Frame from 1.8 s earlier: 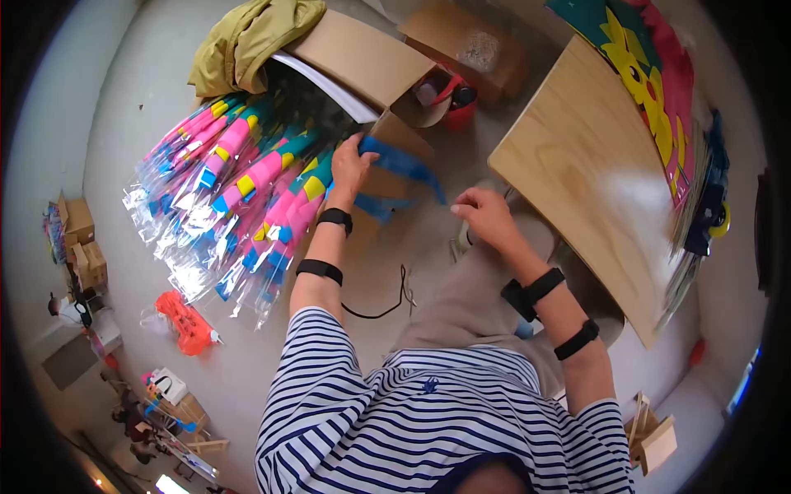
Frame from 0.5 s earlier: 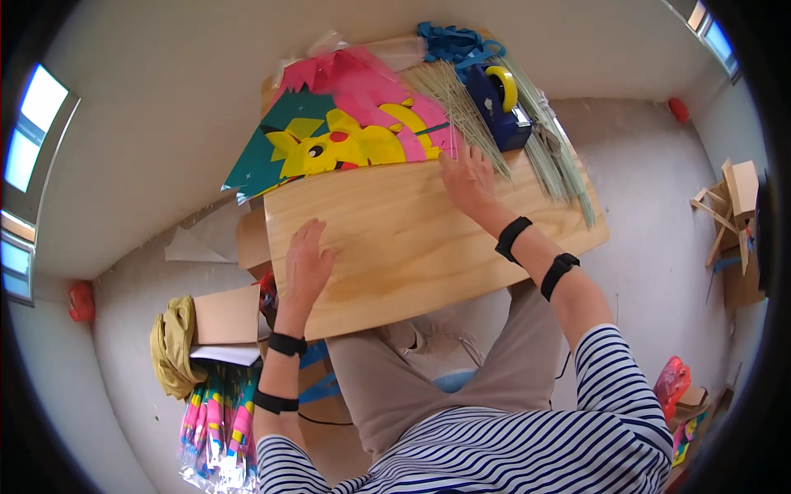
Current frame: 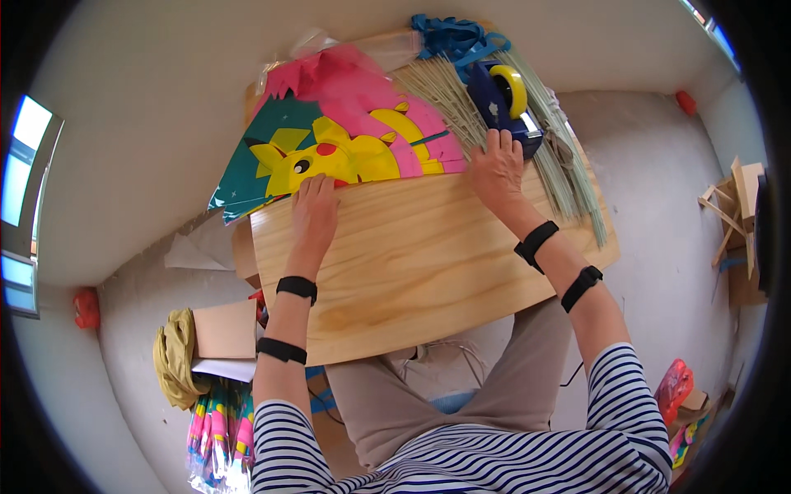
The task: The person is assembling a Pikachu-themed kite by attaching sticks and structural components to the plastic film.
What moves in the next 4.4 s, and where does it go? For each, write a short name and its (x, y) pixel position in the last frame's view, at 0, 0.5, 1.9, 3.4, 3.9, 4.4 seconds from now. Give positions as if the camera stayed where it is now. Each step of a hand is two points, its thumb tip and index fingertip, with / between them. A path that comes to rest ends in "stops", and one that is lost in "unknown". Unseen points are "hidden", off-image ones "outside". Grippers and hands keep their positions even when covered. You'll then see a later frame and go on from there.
Pikachu kite film: (334, 142) (320, 143) (370, 283) (365, 396) stops
left hand: (332, 201)/(331, 178) (336, 199)/(331, 180) (390, 325)/(380, 314) unknown
right hand: (480, 158)/(482, 154) (435, 143)/(432, 134) (516, 291)/(509, 279) unknown

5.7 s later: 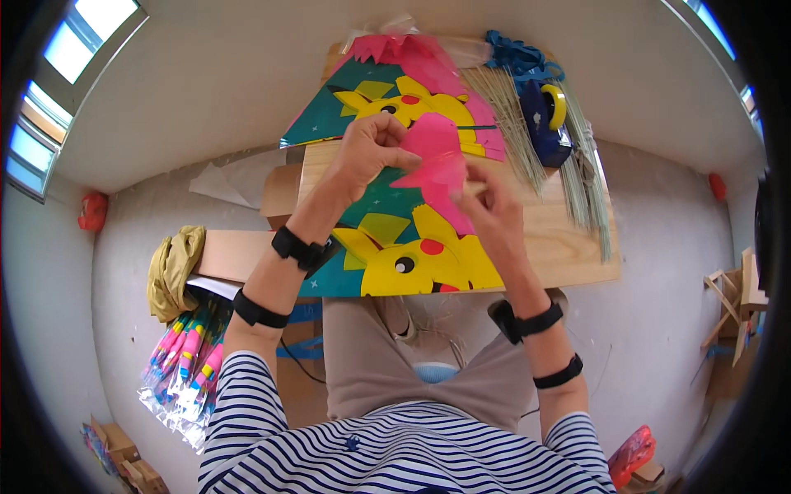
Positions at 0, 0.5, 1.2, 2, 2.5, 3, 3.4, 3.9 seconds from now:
Pikachu kite film: (414, 228) (428, 296) (400, 334) (435, 246) (436, 270) (437, 268) (440, 252) (438, 254)
left hand: (414, 162)/(410, 142) (408, 213)/(413, 194) (390, 221)/(385, 212) (223, 167)/(221, 168) (229, 181)/(228, 181) (237, 188)/(231, 190) (297, 233)/(278, 229) (300, 234)/(286, 223)
right hand: (455, 197)/(464, 184) (442, 229)/(445, 222) (441, 230)/(429, 220) (667, 256)/(658, 251) (632, 280)/(626, 281) (615, 279)/(608, 286) (574, 254)/(585, 241) (520, 248)/(532, 238)

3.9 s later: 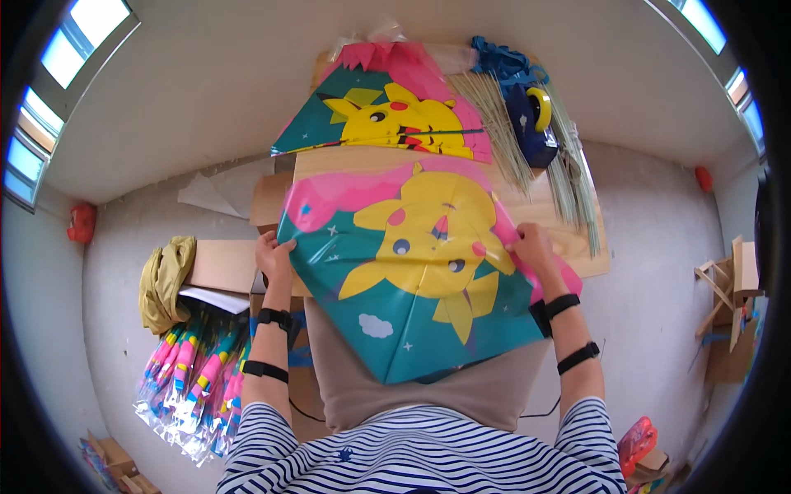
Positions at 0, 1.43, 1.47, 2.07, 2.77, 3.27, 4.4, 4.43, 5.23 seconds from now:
Pikachu kite film: (428, 257) (417, 194) (418, 197) (410, 226) (418, 253) (411, 249) (405, 245) (408, 250) (418, 251)
left hand: (290, 241)/(275, 231) (388, 298)/(386, 250) (387, 299)/(386, 250) (375, 331)/(385, 292) (397, 327)/(391, 281) (404, 323)/(391, 270) (325, 298)/(284, 258) (337, 303)/(298, 260) (377, 320)/(359, 265)
right hand: (509, 247)/(520, 238) (462, 294)/(470, 286) (461, 304)/(468, 296) (460, 333)/(460, 330) (455, 301)/(481, 265) (411, 302)/(423, 258) (401, 296)/(418, 253) (401, 296)/(417, 254) (494, 278)/(522, 251)

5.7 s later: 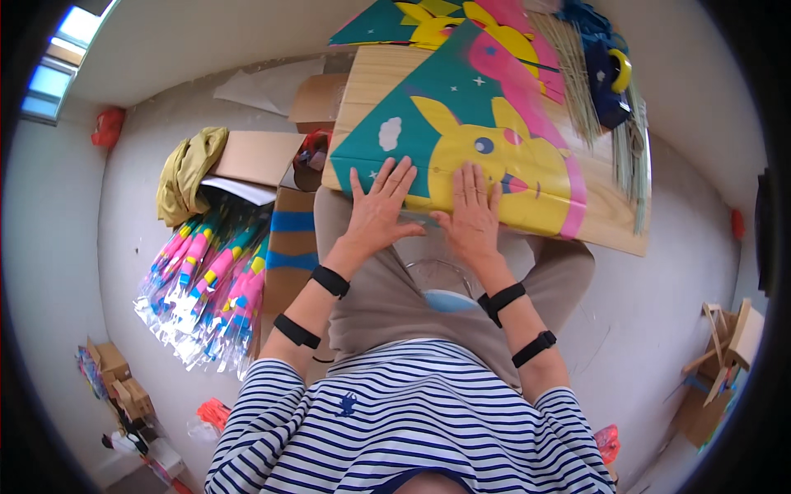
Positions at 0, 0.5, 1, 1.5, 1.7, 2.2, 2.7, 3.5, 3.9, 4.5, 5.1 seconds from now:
Pikachu kite film: (463, 161) (464, 164) (475, 170) (473, 171) (471, 171) (466, 170) (471, 170) stops
thin pale green stick: hidden hidden hidden hidden (642, 134) (643, 135) (627, 110) (477, 175) (466, 180) stops
left hand: (418, 232)/(410, 169) (390, 212)/(362, 157) (421, 234)/(411, 171) (419, 230)/(409, 170) unknown
right hand: (436, 212)/(462, 170) (437, 213)/(462, 171) (454, 223)/(484, 184) (607, 215)/(612, 211) (637, 199)/(640, 199) (650, 191)/(648, 190) (624, 161)/(623, 158) (559, 210)/(557, 208) (559, 206)/(559, 200) (557, 205)/(558, 201) (551, 207)/(553, 199)

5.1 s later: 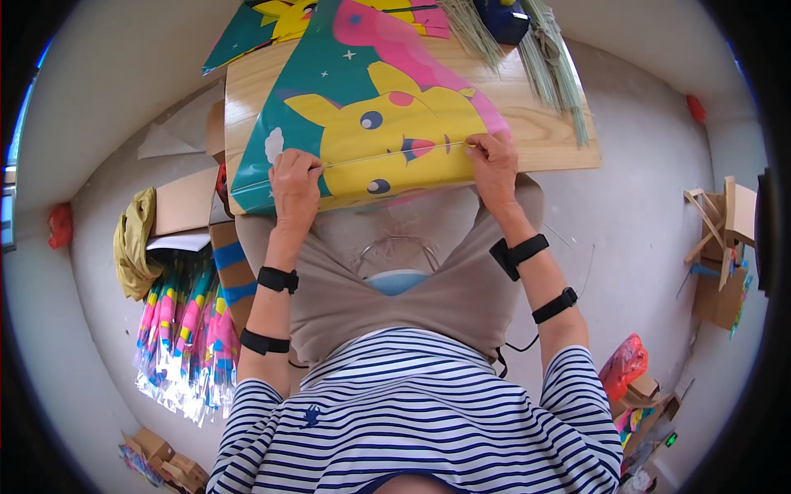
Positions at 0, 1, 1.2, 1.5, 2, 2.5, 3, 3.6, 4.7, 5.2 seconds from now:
left hand: (318, 169)/(316, 167) (322, 168)/(319, 168) (325, 168)/(322, 166) (323, 168)/(321, 166) (321, 167)/(321, 164) (324, 167)/(323, 165) (326, 169)/(325, 164) (306, 153)/(301, 135) (341, 156)/(340, 145) (322, 163)/(322, 159)
right hand: (471, 151)/(470, 142) (470, 152)/(469, 142) (470, 152)/(469, 142) (471, 153)/(469, 142) (470, 153)/(469, 142) (470, 153)/(469, 142) (469, 153)/(469, 142) (501, 122)/(506, 113) (483, 148)/(483, 141) (483, 150)/(482, 143)

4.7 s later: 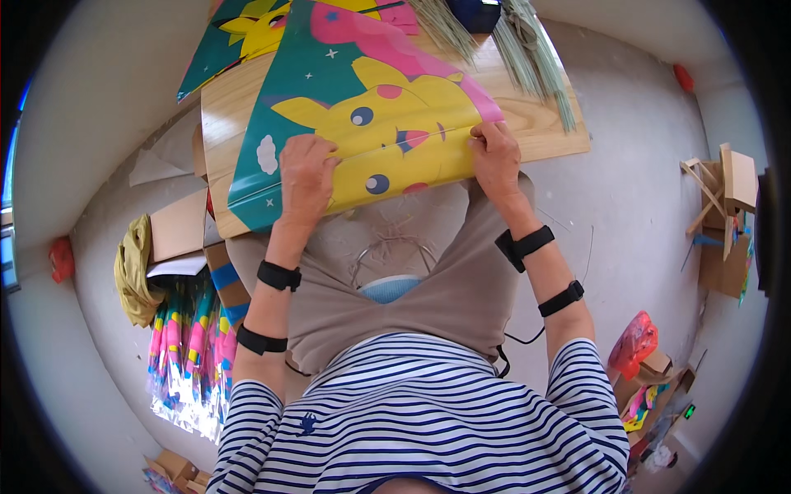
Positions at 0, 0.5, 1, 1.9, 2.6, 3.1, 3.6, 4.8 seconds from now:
left hand: (333, 161)/(330, 150) (313, 170)/(313, 166) (319, 167)/(318, 165) (321, 167)/(319, 164) (320, 167)/(319, 163) (313, 164)/(316, 161) (320, 163)/(321, 160) (321, 167)/(320, 160)
right hand: (477, 139)/(477, 132) (477, 141)/(476, 134) (465, 141)/(463, 127) (462, 143)/(459, 129) (463, 143)/(460, 129) stops

